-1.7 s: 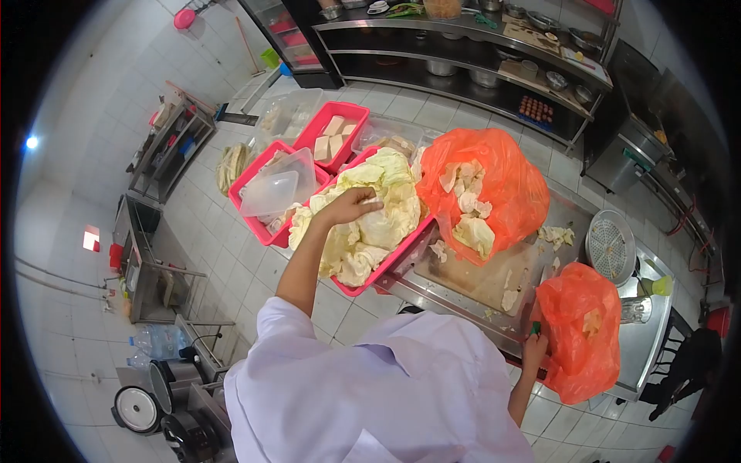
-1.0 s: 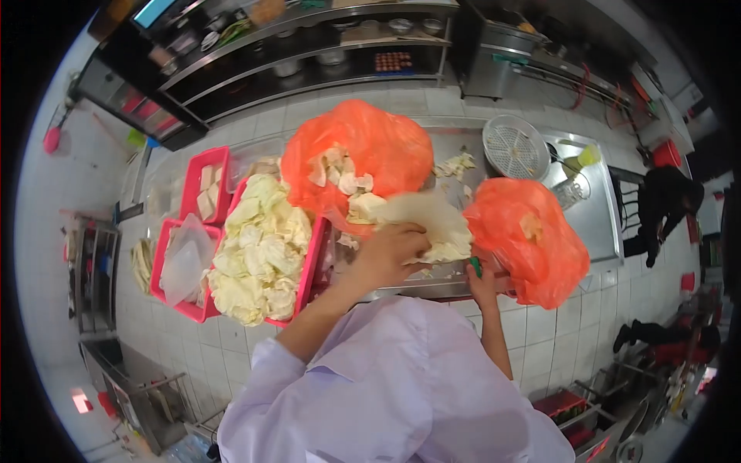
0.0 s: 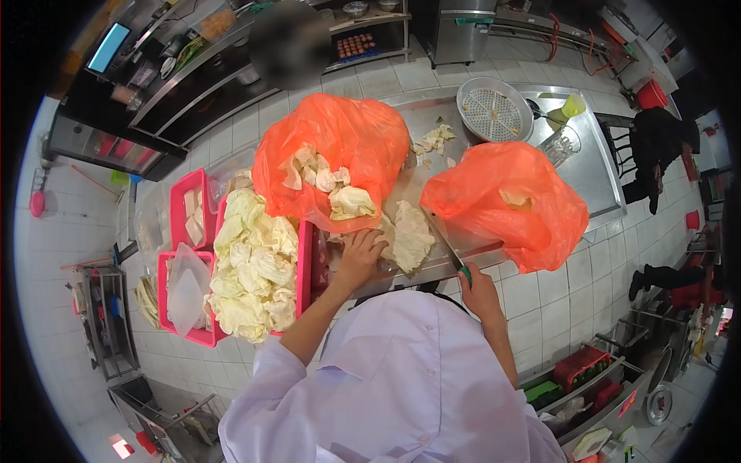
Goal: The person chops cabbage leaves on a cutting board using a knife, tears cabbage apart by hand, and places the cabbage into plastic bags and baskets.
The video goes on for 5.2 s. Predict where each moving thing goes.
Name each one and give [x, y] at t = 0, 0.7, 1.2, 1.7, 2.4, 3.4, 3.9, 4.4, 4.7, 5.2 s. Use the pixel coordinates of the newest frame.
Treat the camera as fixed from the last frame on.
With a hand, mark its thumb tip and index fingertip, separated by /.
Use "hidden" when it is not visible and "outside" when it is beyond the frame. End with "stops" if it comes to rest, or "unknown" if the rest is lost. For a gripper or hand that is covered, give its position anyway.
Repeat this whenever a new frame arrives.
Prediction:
green-handled knife: [449, 248] [500, 265] [459, 254] [477, 238] [458, 244] [467, 242] [435, 241] [423, 255] [431, 241] [435, 269]
large pale cabbage leaf: [408, 236] [401, 235] [359, 246] [407, 225] [403, 230] [406, 220] [408, 232] stops
left hand: [381, 254]/[381, 243] [379, 221]/[384, 204] [352, 225]/[361, 215] [394, 215]/[391, 198] [391, 228]/[382, 204] [388, 218]/[378, 217] [386, 221]/[380, 208] [385, 223]/[377, 213] [397, 222]/[383, 217] [394, 228]/[379, 208]
right hand: [462, 274]/[467, 269] [506, 286]/[510, 288] [466, 272]/[472, 272] [476, 260]/[483, 254] [464, 270]/[471, 265] [468, 262]/[472, 253] [448, 278]/[453, 273] [442, 288]/[447, 282] [445, 281]/[451, 275] [446, 297]/[450, 282]

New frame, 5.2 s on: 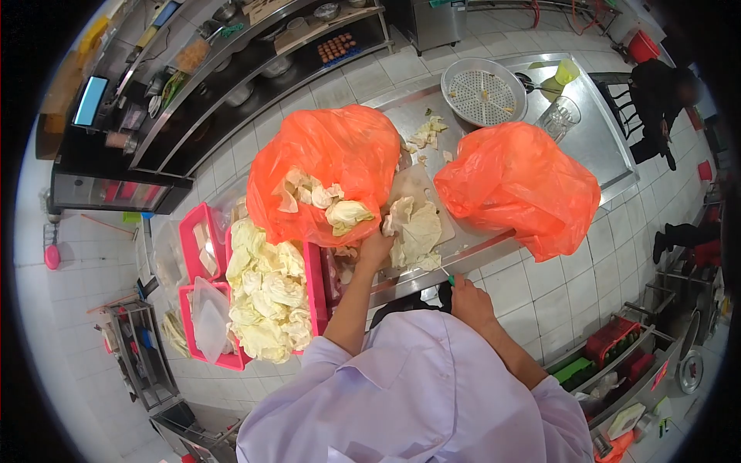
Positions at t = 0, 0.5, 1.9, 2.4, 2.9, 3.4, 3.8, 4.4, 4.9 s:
green-handled knife: [443, 271] [447, 271] [454, 276] [439, 256] [431, 227] [464, 206] [431, 205] [402, 197] [412, 193]
large pale cabbage leaf: [413, 229] [411, 232] [410, 221] [403, 241] [396, 241] [382, 243] [353, 231] [356, 243] [316, 230]
left hand: [398, 233]/[380, 215] [388, 220]/[377, 211] [402, 226]/[384, 223] [393, 238]/[374, 234] [388, 235]/[373, 218] [377, 234]/[372, 222] [336, 231]/[327, 223] [340, 242]/[331, 234] [293, 229]/[282, 217]
right hand: [458, 299]/[461, 282] [461, 295]/[462, 280] [471, 300]/[473, 295] [473, 281]/[480, 273] [469, 232]/[465, 218] [497, 207]/[502, 199] [431, 240]/[445, 225] [398, 238]/[423, 219] [427, 222]/[441, 207]

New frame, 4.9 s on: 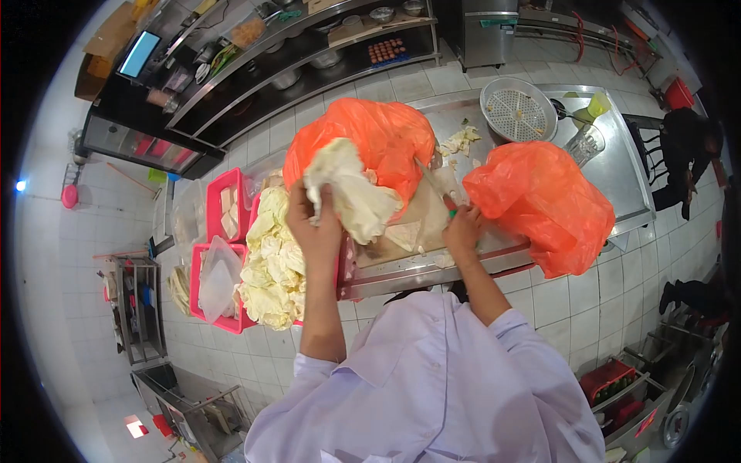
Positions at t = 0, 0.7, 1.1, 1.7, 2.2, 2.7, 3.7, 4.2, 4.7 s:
green-handled knife: [439, 191] [460, 194] [460, 194] [464, 197] [457, 235] [450, 241] [447, 242] [443, 237] [439, 233]
large pale cabbage leaf: [351, 192] [387, 229] [426, 231] [440, 224] [447, 212] [445, 205] stops
flat cut cabbage piece: [404, 236] [532, 225] [556, 203] [549, 208] stops
left hand: [330, 186]/[322, 175] [367, 219]/[358, 210] [414, 231]/[411, 231] [416, 222]/[415, 224] [441, 251]/[436, 232] [436, 228]/[431, 224] [433, 226]/[432, 222] stops
right hand: [448, 221]/[464, 208] [526, 226]/[529, 222] [562, 210]/[561, 203] [484, 226]/[481, 205] [471, 275]/[475, 256] [463, 278]/[471, 278] [462, 278]/[472, 278] [455, 268]/[465, 267] [454, 264]/[465, 264]

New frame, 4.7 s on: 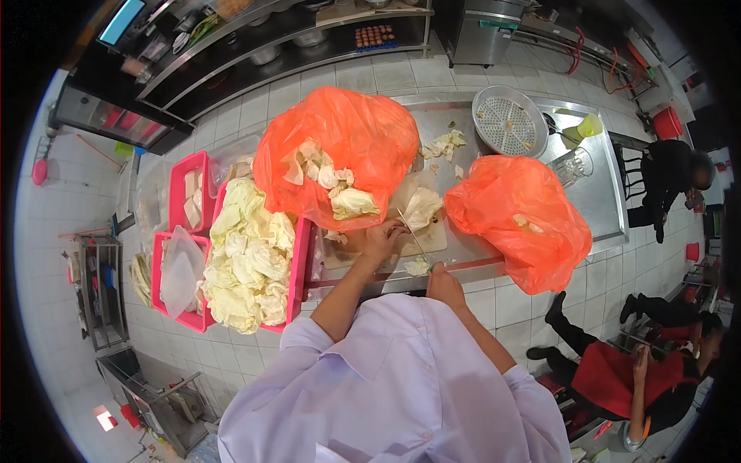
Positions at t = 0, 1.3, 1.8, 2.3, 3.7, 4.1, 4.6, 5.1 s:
green-handled knife: [416, 242] [414, 238] [434, 255] [446, 226] [452, 225] [431, 250] [428, 242] [458, 263]
large pale cabbage leaf: [420, 210] [413, 208] [417, 204] [419, 207] [407, 213] [412, 218] [410, 219] [407, 237]
thin cut cabbage piece: hidden hidden hidden [414, 253] [534, 227] stops
left hand: [405, 230]/[405, 229] [399, 248]/[401, 225] [397, 250]/[403, 230] [394, 268]/[406, 265] [413, 225]/[402, 216] [413, 221]/[406, 225] [415, 222]/[413, 222] [415, 247]/[409, 235]
right hand: [428, 274]/[439, 275] [425, 263]/[433, 263] [463, 293]/[472, 290] [451, 252]/[461, 233] [450, 257]/[453, 255] [437, 280]/[442, 281] [433, 269]/[440, 270] [464, 296]/[471, 293]

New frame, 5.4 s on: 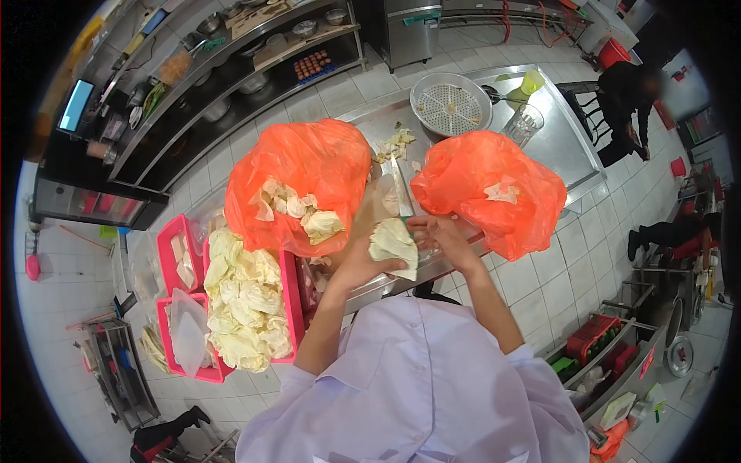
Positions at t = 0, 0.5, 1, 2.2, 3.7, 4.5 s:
green-handled knife: [402, 194] [400, 220] [400, 220] [403, 213] [423, 216] [385, 198]
large pale cabbage leaf: [394, 245] [525, 200] [511, 207] stops
crinkled pale cabbage leaf: hidden hidden hidden [247, 303] [343, 253] [400, 247]
small cabbage stem scrap: [390, 204] [388, 189] [267, 206] hidden hidden hidden
left hand: [404, 260]/[399, 226] [392, 198]/[380, 185] [273, 209]/[261, 207] [200, 316]/[199, 311] [308, 244]/[308, 240] [392, 259]/[369, 216]
right hand: [421, 230]/[422, 225] [536, 179]/[536, 174] [418, 253]/[418, 235] [427, 241]/[424, 221] [436, 242]/[441, 226] [398, 228]/[398, 204]

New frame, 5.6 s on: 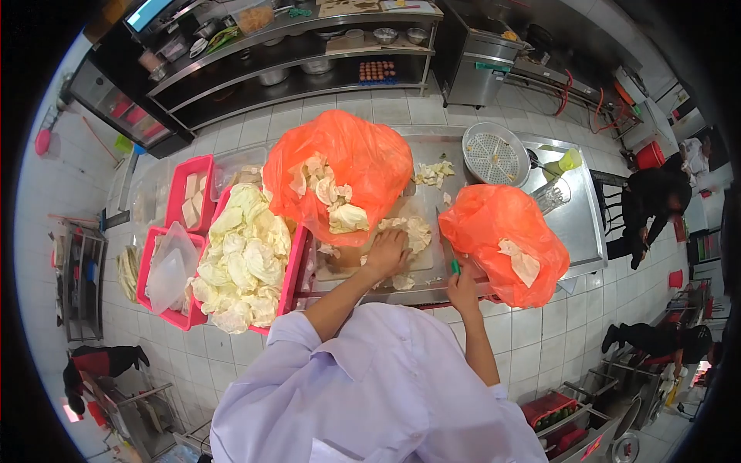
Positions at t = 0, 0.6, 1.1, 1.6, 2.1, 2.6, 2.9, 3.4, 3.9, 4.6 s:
green-handled knife: [447, 245] [440, 248] [431, 247] [430, 249] [425, 234] [447, 300] [420, 275] [403, 261] [401, 264] [463, 287]
crinkled pale cabbage leaf: [408, 237] [408, 237] [410, 234] [412, 231] [412, 231] [404, 237] [397, 248] stops
left hand: [412, 256]/[409, 233] [412, 240]/[417, 225] [412, 238]/[416, 223] [412, 238]/[417, 223] [414, 238]/[418, 224] [398, 250]/[407, 236] [382, 261]/[385, 245] [388, 259]/[390, 242] [388, 259]/[387, 243] [378, 249]/[372, 235]
right hand: [453, 274]/[459, 258] [446, 284]/[451, 279] [435, 280]/[441, 274] [430, 280]/[438, 276] [426, 267]/[432, 263] [456, 329]/[465, 328] [431, 305]/[438, 303] [413, 293]/[421, 292] [409, 292]/[418, 291] [463, 306]/[470, 303]

